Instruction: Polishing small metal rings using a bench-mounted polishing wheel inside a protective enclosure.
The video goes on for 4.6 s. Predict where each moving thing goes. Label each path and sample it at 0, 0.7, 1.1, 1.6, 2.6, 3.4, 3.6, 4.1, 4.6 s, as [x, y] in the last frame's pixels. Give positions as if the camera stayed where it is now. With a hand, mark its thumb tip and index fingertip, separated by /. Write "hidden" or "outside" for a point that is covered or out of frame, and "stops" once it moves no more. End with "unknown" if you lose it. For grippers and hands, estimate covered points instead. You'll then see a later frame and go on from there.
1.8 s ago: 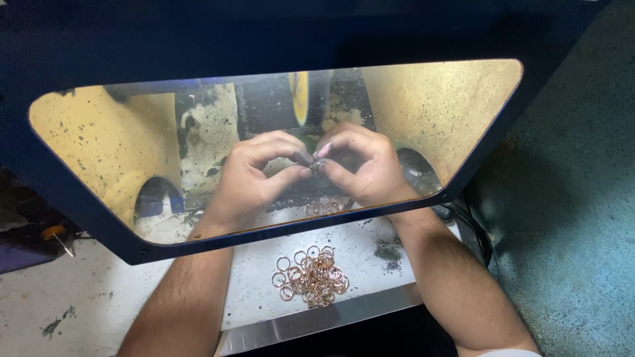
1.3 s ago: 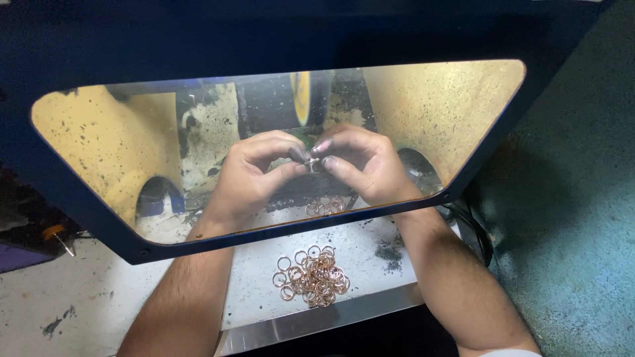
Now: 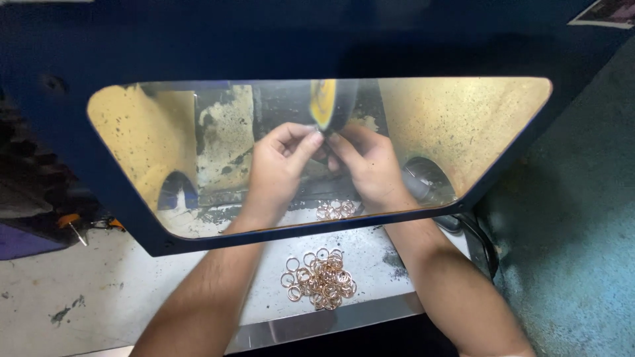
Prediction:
left hand: [322, 135]/[322, 132] [324, 137]/[324, 136] [325, 142]/[326, 139] [325, 151]/[320, 141] [324, 156]/[322, 149] [326, 131]/[327, 129] [327, 133]/[329, 131] [328, 142]/[329, 136] [325, 136]/[329, 134]
right hand: [325, 131]/[319, 139] [330, 137]/[326, 139] [321, 144]/[317, 144] [328, 154]/[326, 149] [326, 147]/[327, 138] [324, 133]/[319, 138] [325, 134]/[320, 140] [323, 147]/[325, 141] [323, 136]/[322, 136]

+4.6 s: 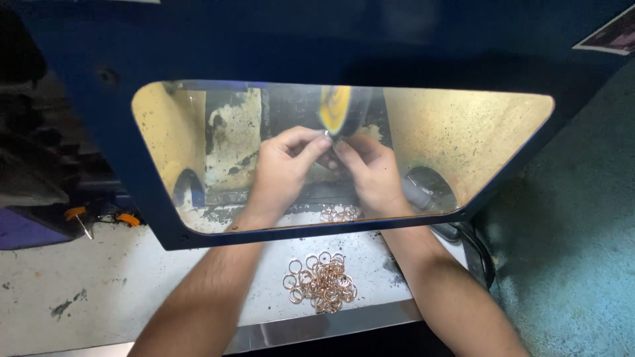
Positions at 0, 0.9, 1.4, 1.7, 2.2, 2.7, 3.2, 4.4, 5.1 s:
small metal ring: [331, 138] [340, 149] [333, 140] [331, 140] [336, 141] [331, 136] [330, 141] [333, 143] [340, 149]
left hand: [335, 141]/[338, 139] [338, 154]/[337, 146] [328, 137]/[328, 136] [324, 138]/[325, 138] [331, 140]/[333, 139] [324, 134]/[324, 134] [327, 139]/[328, 135] [329, 138]/[337, 137] [334, 144]/[341, 141]
right hand: [332, 141]/[330, 142] [346, 148]/[343, 143] [334, 137]/[326, 143] [331, 138]/[323, 143] [336, 141]/[331, 144] [329, 139]/[326, 142] [334, 142]/[338, 142] [329, 140]/[332, 143] [338, 156]/[342, 156]

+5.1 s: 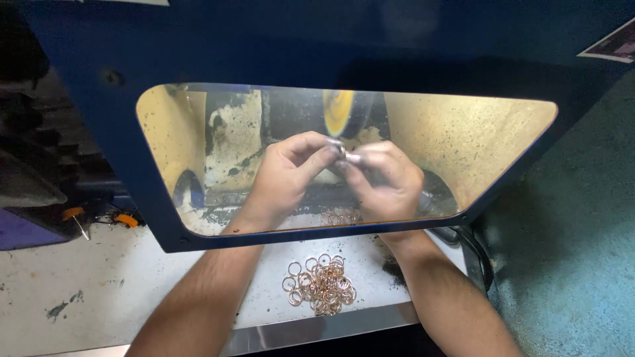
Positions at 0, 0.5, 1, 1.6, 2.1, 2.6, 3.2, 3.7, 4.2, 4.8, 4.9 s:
small metal ring: [341, 153] [341, 156] [337, 143] [344, 162] [339, 160] [329, 141] [334, 145] [334, 147] stops
left hand: [336, 147]/[342, 144] [336, 149]/[342, 145] [329, 139]/[336, 136] [336, 158]/[339, 154] [335, 162]/[335, 159] [331, 144]/[332, 145] [337, 145]/[340, 148] [331, 150]/[330, 148] [336, 159]/[331, 148] [341, 159]/[331, 153] [337, 157]/[331, 154]
right hand: [340, 160]/[344, 159] [343, 159]/[345, 159] [341, 148]/[343, 147] [343, 164]/[346, 163] [344, 156]/[346, 150] [333, 143]/[327, 142] [334, 145]/[330, 141] [338, 149]/[334, 145] [340, 149]/[338, 145] [343, 144]/[341, 143] [344, 149]/[342, 148]

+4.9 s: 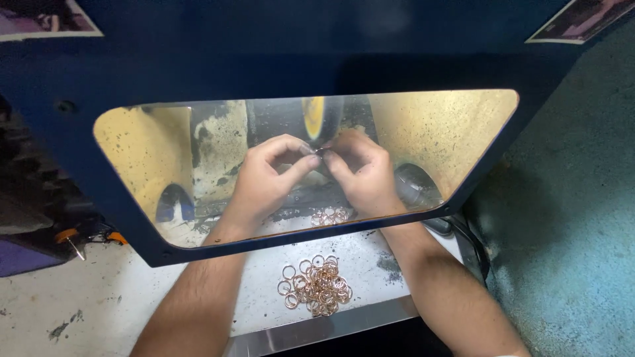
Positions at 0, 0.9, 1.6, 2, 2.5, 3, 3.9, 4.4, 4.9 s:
left hand: [319, 159]/[314, 157] [320, 150]/[321, 148] [317, 147]/[321, 150] [316, 148]/[317, 152] [320, 164]/[319, 161] [315, 154]/[315, 151] [316, 148]/[319, 148] [316, 155]/[314, 151] [312, 147]/[315, 149]
right hand: [326, 150]/[325, 150] [320, 148]/[315, 148] [321, 147]/[317, 145] [313, 145]/[310, 150] [324, 166]/[324, 159] [315, 159]/[321, 144] [317, 152]/[312, 150] [322, 148]/[321, 148] [314, 145]/[307, 148]

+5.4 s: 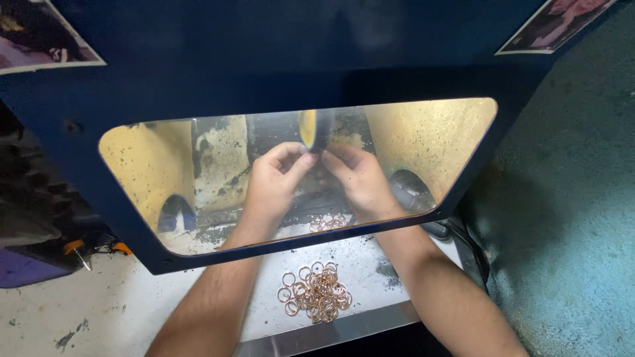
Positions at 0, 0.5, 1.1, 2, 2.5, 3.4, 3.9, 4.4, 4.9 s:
small metal ring: [316, 154] [313, 154] [315, 161] [317, 153] [317, 155] [295, 156] [288, 155] [286, 156] [290, 161]
green polishing compound bar: [315, 178] [315, 178] hidden hidden hidden [316, 169] [316, 173] [325, 162] [312, 177]
left hand: [316, 155]/[317, 154] [313, 161]/[312, 158] [314, 167]/[311, 164] [320, 159]/[318, 158] [318, 159]/[317, 161] [295, 161]/[294, 162] [286, 156]/[285, 155] [286, 158]/[284, 153] [290, 160]/[287, 155]
right hand: [318, 152]/[313, 152] [315, 156]/[313, 153] [321, 161]/[321, 156] [308, 156]/[306, 156] [316, 157]/[318, 151] [319, 179]/[318, 159] [312, 184]/[309, 157] [309, 162]/[331, 145] [303, 182]/[307, 163]

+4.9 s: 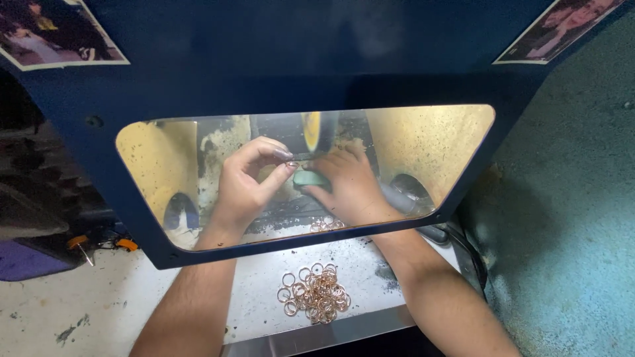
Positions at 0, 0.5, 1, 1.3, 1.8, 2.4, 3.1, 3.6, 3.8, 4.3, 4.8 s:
small metal ring: [293, 164] [309, 171] [311, 167] [316, 162] [318, 158] stops
left hand: [292, 163]/[289, 157] [305, 173]/[306, 167] [308, 168]/[309, 163] [312, 162]/[310, 156] [313, 160]/[317, 156] stops
right hand: [305, 185]/[309, 167] [313, 168]/[315, 164] [315, 174]/[317, 167] [321, 164]/[321, 162] stops

